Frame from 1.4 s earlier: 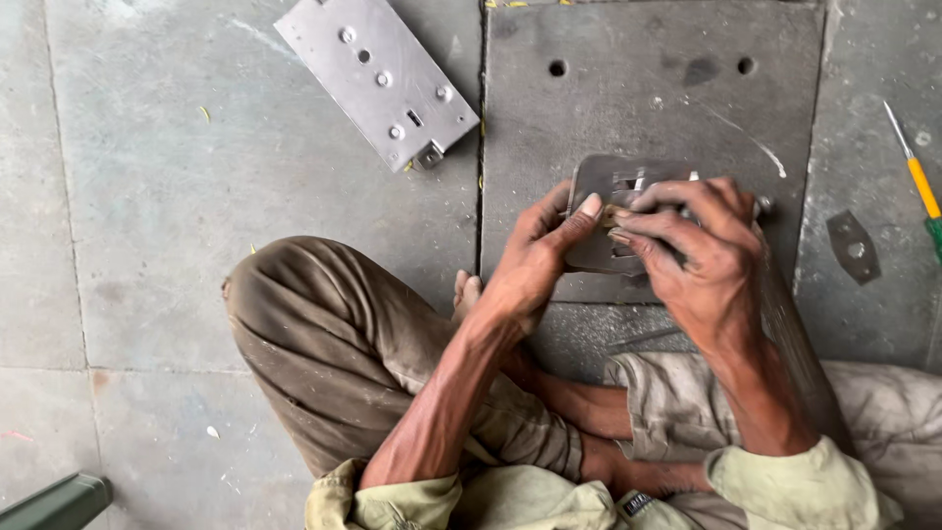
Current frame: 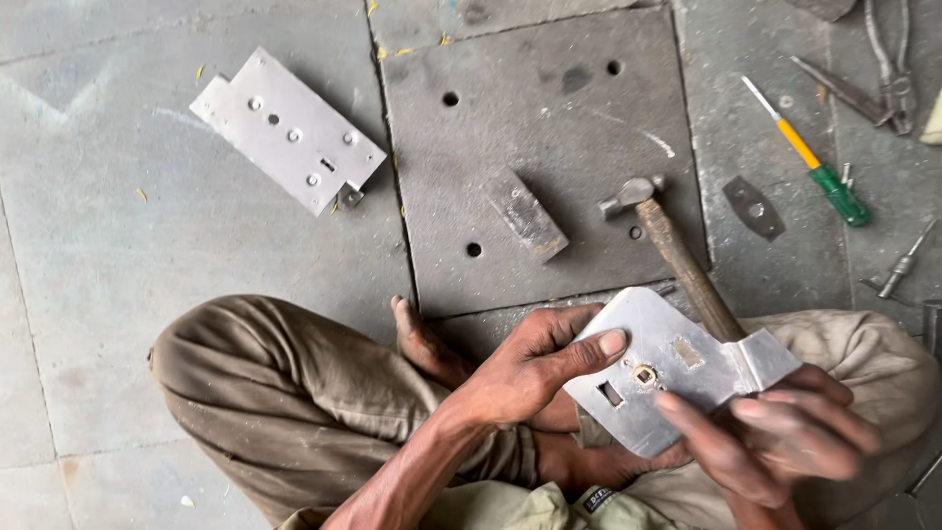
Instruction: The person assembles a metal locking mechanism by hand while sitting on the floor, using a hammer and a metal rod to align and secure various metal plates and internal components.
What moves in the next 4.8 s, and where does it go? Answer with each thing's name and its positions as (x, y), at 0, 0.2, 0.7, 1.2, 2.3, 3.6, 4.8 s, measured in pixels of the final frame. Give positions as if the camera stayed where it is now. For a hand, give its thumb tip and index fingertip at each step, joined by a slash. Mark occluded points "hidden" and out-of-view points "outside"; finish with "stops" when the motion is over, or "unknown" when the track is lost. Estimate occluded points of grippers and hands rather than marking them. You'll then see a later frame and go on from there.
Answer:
steel lock plate with bent tab and brass cam: (665, 368) (659, 359) (666, 359) (650, 325) (645, 334) (638, 328) (628, 342)
left hand: (617, 342)/(640, 336) (614, 332)/(637, 321) (619, 330)/(637, 314) (609, 303)/(622, 315) (589, 318)/(632, 294) (623, 323)/(622, 292) (613, 341)/(613, 312)
right hand: (683, 401)/(704, 407) (717, 391)/(766, 408) (711, 376)/(806, 378) (727, 333)/(689, 325) (691, 328)/(680, 306) (868, 355)/(878, 344) (659, 345)/(670, 312)

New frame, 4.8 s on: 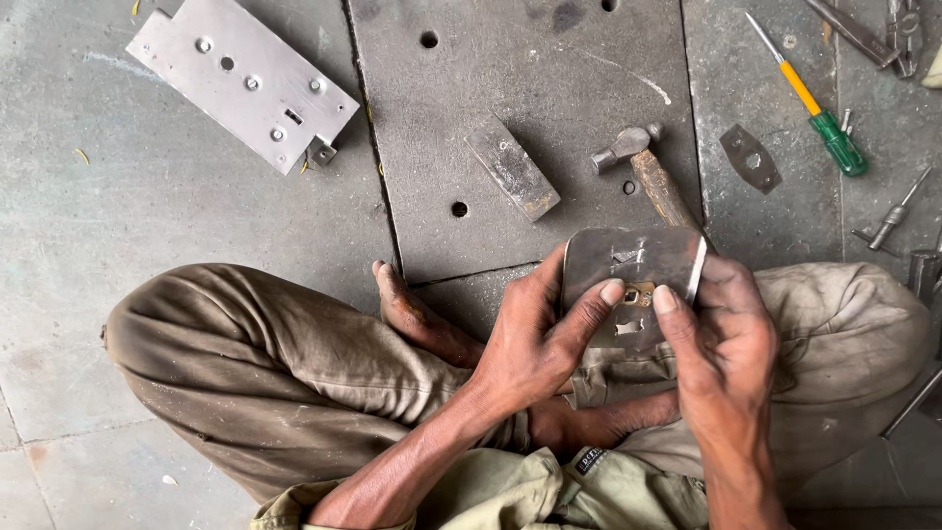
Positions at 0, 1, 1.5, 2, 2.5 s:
steel lock plate with bent tab and brass cam: (631, 290) (634, 273) (705, 323) (681, 315) (638, 291)
left hand: (619, 289)/(616, 260) (616, 295)/(609, 271) (635, 372)/(654, 358) (560, 267)/(587, 245) (607, 285)/(617, 286)
right hand: (662, 293)/(673, 258) (649, 294)/(673, 271) (751, 326)/(744, 300) (739, 317)/(766, 287) (687, 316)/(730, 288)

